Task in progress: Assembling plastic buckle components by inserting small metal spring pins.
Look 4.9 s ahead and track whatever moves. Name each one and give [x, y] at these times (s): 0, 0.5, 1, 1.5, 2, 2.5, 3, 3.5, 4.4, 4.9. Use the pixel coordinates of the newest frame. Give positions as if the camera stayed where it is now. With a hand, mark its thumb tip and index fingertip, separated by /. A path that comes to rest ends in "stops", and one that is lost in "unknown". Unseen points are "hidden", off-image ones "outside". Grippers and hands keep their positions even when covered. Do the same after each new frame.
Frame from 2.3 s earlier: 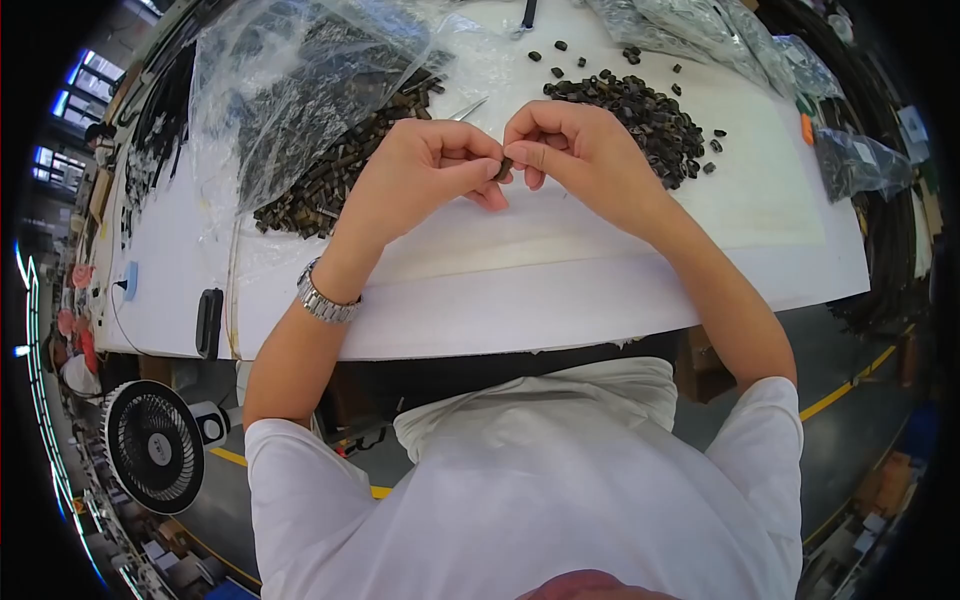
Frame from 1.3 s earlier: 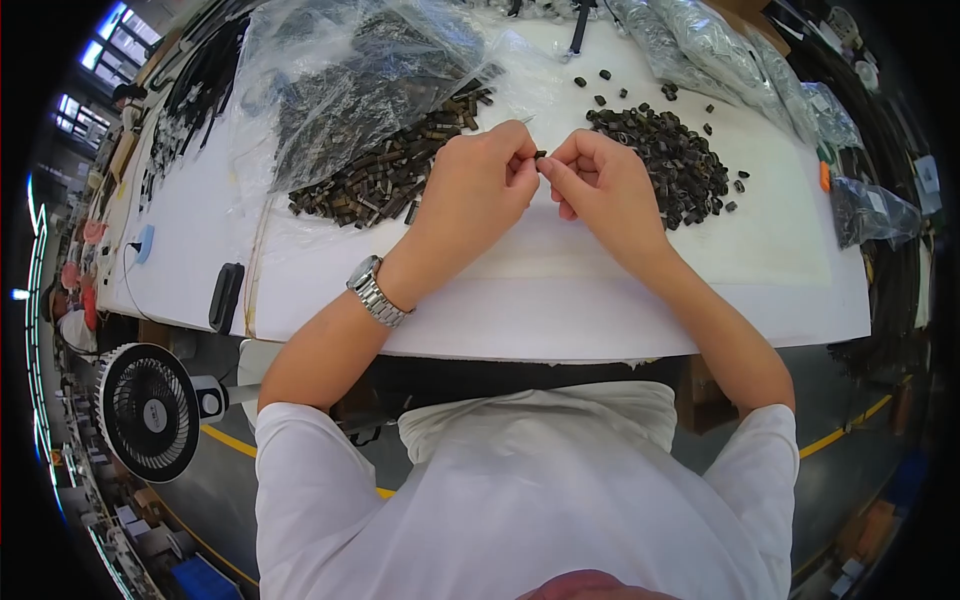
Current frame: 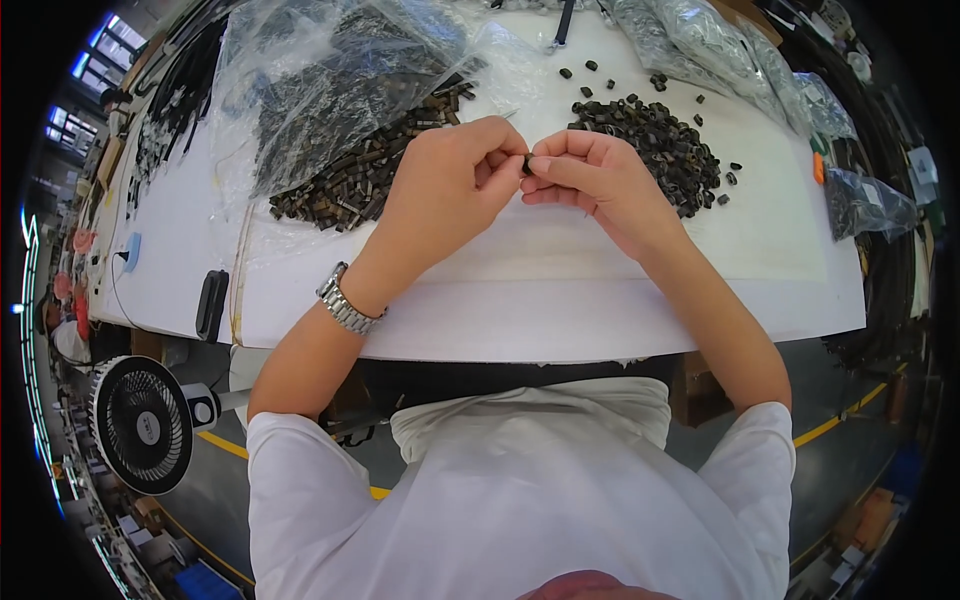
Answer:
small dark buckle loop: [528, 163] [522, 197] [529, 154] [520, 153] [516, 159] [519, 150] [520, 148] [513, 144] [514, 137] [524, 138]
left hand: [514, 160]/[511, 157] [524, 202]/[506, 198] [519, 151]/[522, 152] [520, 166]/[523, 157] [500, 160]/[501, 151] [511, 158]/[505, 153] [507, 152]/[509, 146] [502, 146]/[500, 141] [504, 128]/[515, 134] [508, 138]/[509, 138]
right hand: [540, 155]/[529, 162] [532, 204]/[529, 197] [540, 158]/[548, 151] [537, 167]/[525, 149] [531, 166]/[521, 159] [526, 163]/[517, 159] [526, 159]/[524, 147] [526, 157]/[531, 148] [534, 137]/[512, 143] [538, 141]/[517, 134]

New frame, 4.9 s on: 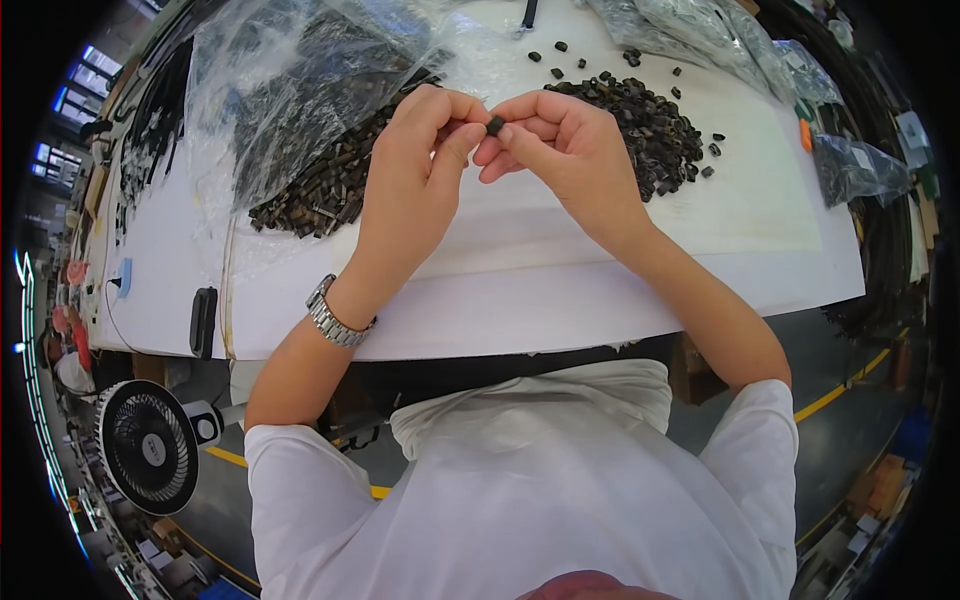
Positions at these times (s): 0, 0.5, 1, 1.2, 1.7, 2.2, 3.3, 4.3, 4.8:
small dark buckle loop: hidden hidden hidden hidden hidden hidden [500, 118] [500, 143] [496, 134]
left hand: [478, 127]/[480, 127] [482, 134]/[478, 129] [487, 139]/[487, 135] [487, 137]/[491, 130] [495, 146]/[495, 127] [377, 136]/[382, 124] [492, 118]/[496, 119] [489, 147]/[498, 147] [484, 134]/[479, 136]
right hand: [510, 127]/[488, 123] [514, 128]/[491, 142] [513, 133]/[489, 136] [515, 127]/[492, 134] [507, 127]/[499, 144] [541, 123]/[557, 110] [517, 115]/[506, 112] [504, 132]/[504, 138] [499, 123]/[509, 143]

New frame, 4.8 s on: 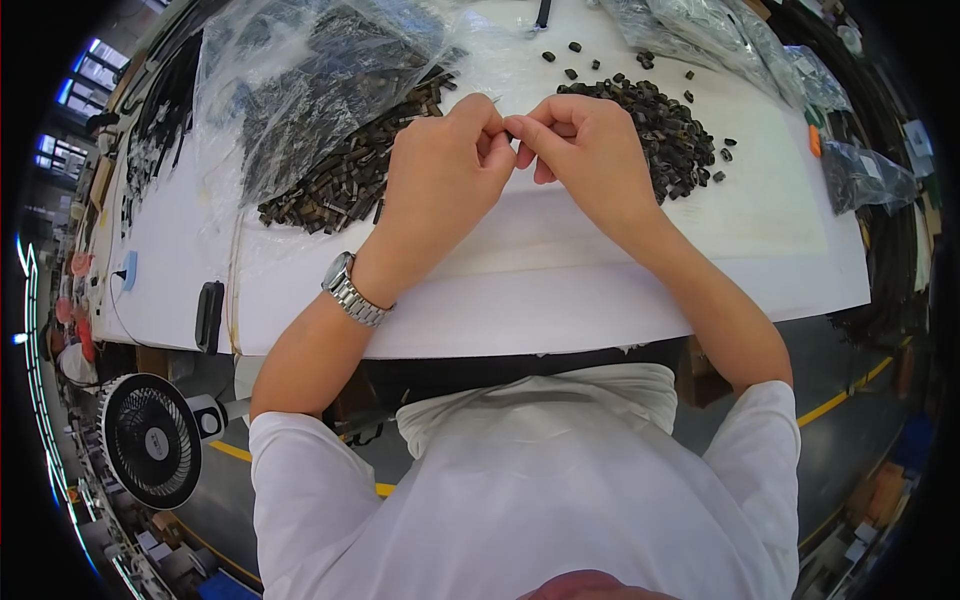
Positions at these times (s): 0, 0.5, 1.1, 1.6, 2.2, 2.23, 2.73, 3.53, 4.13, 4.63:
small dark buckle loop: [509, 133] [508, 119] [512, 137] [521, 159] [520, 133] [520, 132] [519, 125] [512, 130] [509, 125] [503, 131]
left hand: [497, 134]/[492, 135] [504, 126]/[495, 136] [497, 135]/[500, 128] [516, 151]/[511, 154] [511, 134]/[513, 136] [508, 129]/[513, 131] [514, 134]/[521, 128] [504, 135]/[504, 132] [504, 134]/[495, 124] [491, 136]/[491, 129]
right hand: [513, 123]/[522, 143] [513, 122]/[511, 126] [531, 124]/[514, 135] [534, 150]/[524, 154] [530, 139]/[535, 128] [531, 136]/[535, 123] [537, 130]/[519, 114] [523, 141]/[515, 136] [518, 142]/[520, 135] [522, 138]/[509, 133]

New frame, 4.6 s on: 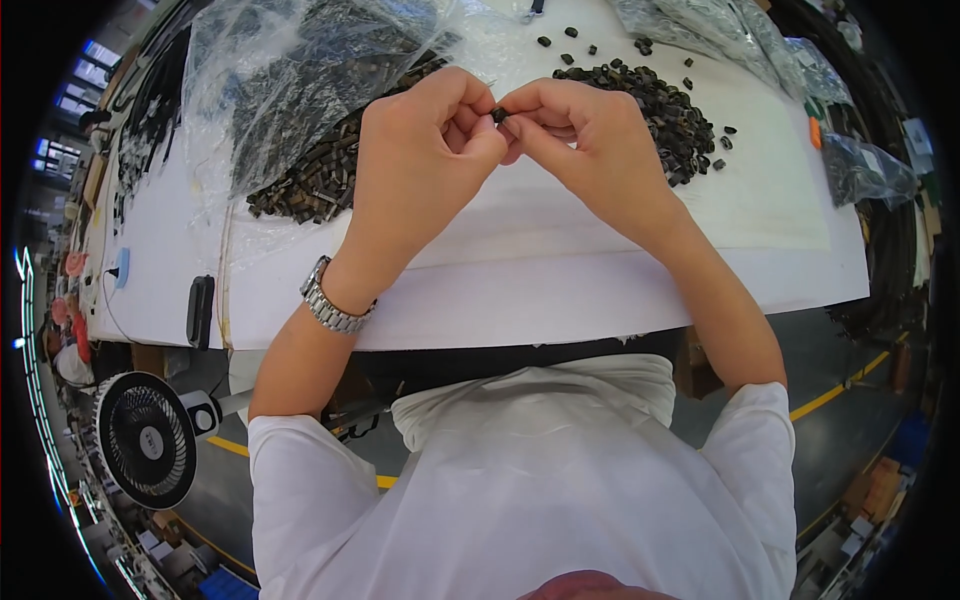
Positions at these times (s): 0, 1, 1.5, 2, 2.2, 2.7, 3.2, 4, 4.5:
small dark buckle loop: [498, 114] [457, 101] [499, 114] [505, 113] [508, 107] [512, 96] hidden hidden hidden
left hand: [486, 119]/[486, 112] [443, 101]/[446, 102] [490, 110]/[487, 114] [500, 106]/[496, 116] [503, 111]/[498, 112] [495, 102]/[497, 99] [369, 134]/[366, 119] [509, 123]/[511, 116] [520, 119]/[532, 102]
right hand: [519, 121]/[505, 116] [475, 119]/[480, 117] [520, 114]/[497, 121] [522, 106]/[497, 108] [526, 100]/[503, 103] [534, 93]/[522, 99] [568, 111]/[575, 100] [529, 117]/[526, 134] [542, 116]/[534, 121]

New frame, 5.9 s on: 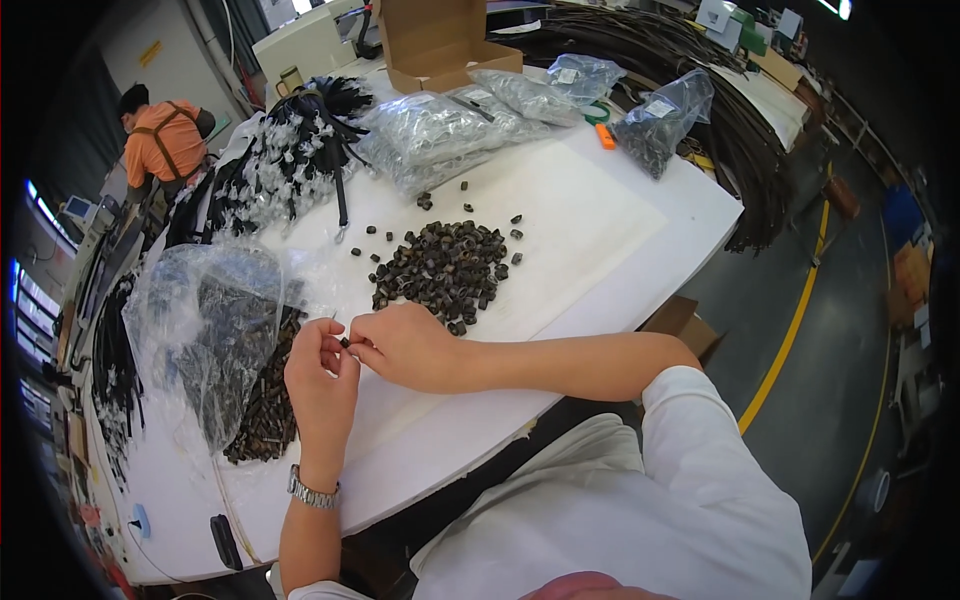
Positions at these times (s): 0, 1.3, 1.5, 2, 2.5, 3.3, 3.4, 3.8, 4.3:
small dark buckle loop: [345, 343] hidden hidden [357, 342] [383, 365] [372, 337] [364, 334] [350, 344] [343, 339]
left hand: [345, 354]/[339, 332] [346, 352]/[347, 333] [344, 351]/[346, 343] [352, 347]/[352, 344] [379, 368]/[376, 371] [374, 350]/[370, 355] [365, 342]/[366, 347] [340, 352]/[352, 339] [340, 349]/[336, 338]
right hand: [354, 350]/[364, 349] [352, 346]/[354, 352] [351, 347]/[357, 350] [362, 340]/[363, 346] [385, 359]/[389, 356] [381, 344]/[382, 337] [375, 336]/[375, 329] [367, 341]/[343, 331] [358, 342]/[344, 330]

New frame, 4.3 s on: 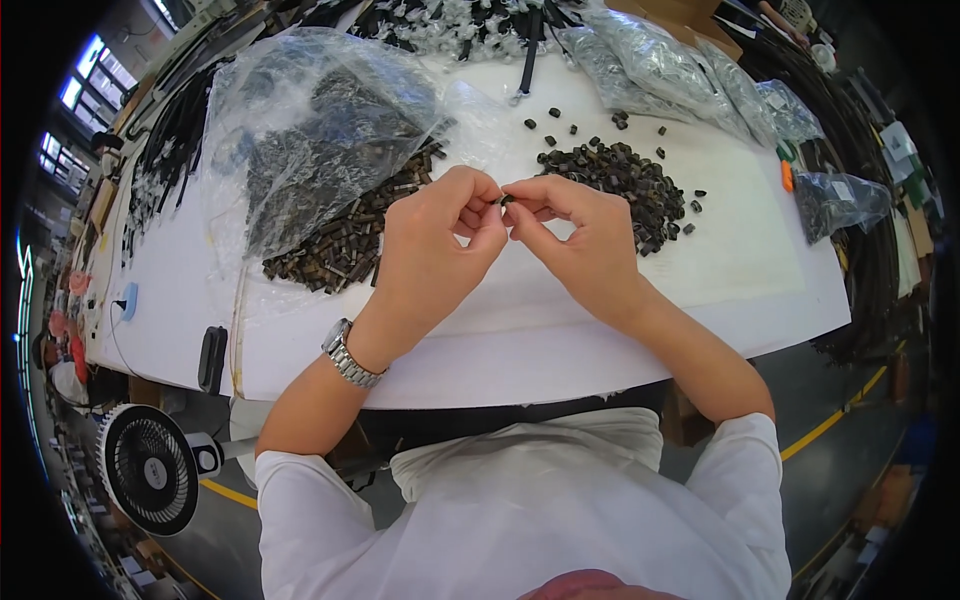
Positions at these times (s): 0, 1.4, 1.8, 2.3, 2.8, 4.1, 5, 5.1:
left hand: [493, 207]/[496, 194] [485, 207]/[488, 201] [486, 212]/[481, 208] [492, 219]/[487, 213] [499, 211]/[499, 211] [493, 201]/[492, 194] [504, 202]/[505, 199] [504, 201]/[505, 199]
right hand: [519, 211]/[509, 191] [515, 211]/[510, 194] [516, 218]/[512, 202] stops

